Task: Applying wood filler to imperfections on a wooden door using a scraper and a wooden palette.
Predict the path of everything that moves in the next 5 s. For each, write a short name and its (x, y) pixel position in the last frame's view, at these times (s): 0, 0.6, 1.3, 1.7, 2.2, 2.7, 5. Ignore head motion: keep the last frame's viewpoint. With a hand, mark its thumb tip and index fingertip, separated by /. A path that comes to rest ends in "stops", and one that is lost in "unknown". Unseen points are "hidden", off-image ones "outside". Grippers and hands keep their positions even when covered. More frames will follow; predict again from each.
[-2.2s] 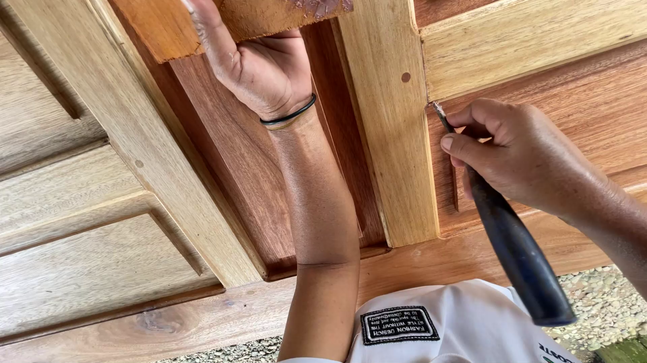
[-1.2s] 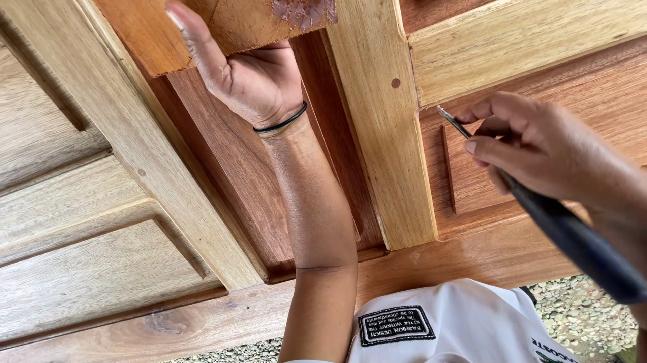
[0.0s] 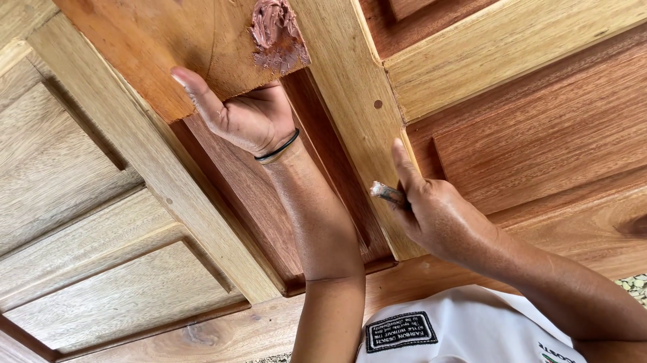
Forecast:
square wooden palette with filler: (182, 25) (179, 22) (173, 16) (175, 10) (176, 9) (183, 21) (177, 6)
black-handled metal scraper: (399, 200) (395, 185) (415, 182) (397, 180) (407, 196) (498, 171) (632, 304)
left hand: (179, 81)/(177, 40) (176, 82)/(178, 35) (172, 76)/(172, 30) (173, 75)/(176, 31) (176, 75)/(174, 34) (174, 75)/(175, 32) (183, 69)/(186, 28)
right hand: (391, 206)/(395, 144) (383, 189)/(407, 125) (398, 184)/(406, 134) (382, 191)/(400, 116) (379, 204)/(390, 131) (443, 171)/(419, 129) (623, 250)/(623, 258)

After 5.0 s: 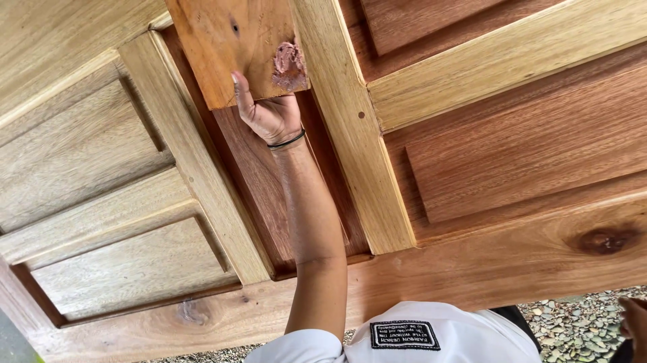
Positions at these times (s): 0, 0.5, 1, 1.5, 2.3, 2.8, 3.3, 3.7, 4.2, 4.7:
square wooden palette with filler: (238, 35) (266, 98) (289, 172) (515, 212) (602, 281) (603, 281) (635, 285) (640, 287) (641, 285) outside
black-handled metal scraper: (627, 351) (629, 326) (635, 300) outside outside outside outside outside outside outside
left hand: (234, 76)/(240, 51) (251, 144)/(243, 123) (269, 218)/(263, 188) (437, 208)/(468, 199) (377, 146)/(366, 138) (385, 137)/(381, 135) (382, 134)/(373, 126) (374, 135)/(372, 122) (378, 128)/(372, 129) (380, 127)/(367, 126)
right hand: (616, 293)/(617, 302) (606, 283)/(610, 289) (635, 266)/(633, 271) outside outside outside outside outside outside outside

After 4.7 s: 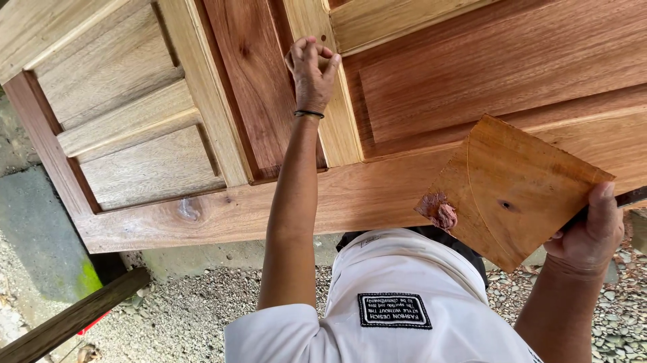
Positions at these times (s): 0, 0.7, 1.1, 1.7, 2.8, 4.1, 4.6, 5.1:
square wooden palette with filler: (510, 193) (475, 195) (465, 200) (464, 228) outside outside outside outside
black-handled metal scraper: (578, 217) (536, 220) (523, 227) (521, 264) outside outside outside hidden
left hand: (337, 55)/(328, 55) (334, 55)/(323, 55) (342, 51)/(332, 54) (349, 57)/(332, 49) outside outside outside outside
right hand: (604, 184)/(589, 159) (555, 191)/(545, 166) (545, 198)/(519, 217) (545, 243)/(514, 244) outside unknown

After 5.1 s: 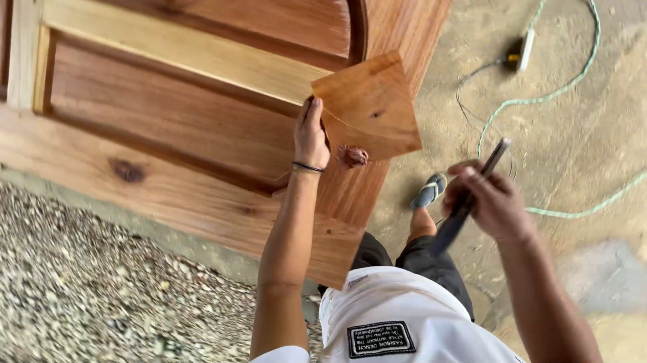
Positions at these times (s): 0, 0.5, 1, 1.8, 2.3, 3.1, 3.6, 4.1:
square wooden palette with filler: (367, 109) (486, 116) (502, 6) outside outside outside outside outside
black-handled metal scraper: (468, 200) (644, 183) (632, 78) outside outside outside outside outside
left hand: (325, 94)/(317, 92) (456, 99)/(433, 96) (450, 8)/(424, 15) outside outside outside outside outside
right hand: (465, 174)/(451, 174) (639, 150)/(606, 147) (632, 82)/(615, 73) outside outside outside outside outside

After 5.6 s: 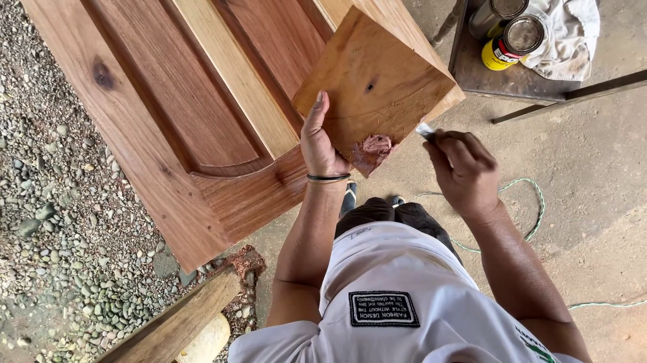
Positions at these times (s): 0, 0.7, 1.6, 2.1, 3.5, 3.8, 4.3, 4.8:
square wooden palette with filler: (372, 91) (357, 99) (337, 122) (329, 127) (322, 124) stops
black-handled metal scraper: (437, 141) (462, 175) (452, 160) (461, 98) (504, 23) (478, 29) (458, 47) (458, 43)
left hand: (329, 95)/(327, 91) (309, 111)/(305, 107) (303, 133)/(291, 129) (289, 117)/(280, 110) (458, 69)/(425, 43) (413, 67)/(384, 46) (431, 82)/(412, 54) (430, 81)/(409, 52)
right hand: (429, 139)/(437, 144) (429, 154)/(432, 152) (437, 159)/(448, 156) (457, 101)/(459, 100) (486, 10)/(486, 16) (450, 17)/(442, 15) (426, 39)/(421, 42) (423, 39)/(419, 42)

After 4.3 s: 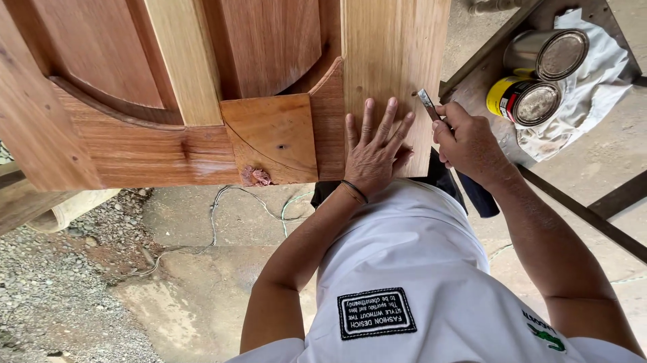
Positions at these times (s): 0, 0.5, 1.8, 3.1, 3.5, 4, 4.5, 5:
black-handled metal scraper: (457, 156) (459, 158) (476, 141) (479, 133) (488, 124) (512, 92) (466, 123) (493, 121)
right hand: (437, 121)/(433, 113) (434, 122)/(430, 114) (443, 120)/(445, 115) (445, 116)/(444, 106) (450, 112)/(446, 103) (468, 100)/(454, 98) (446, 114)/(443, 106) (448, 112)/(447, 106)

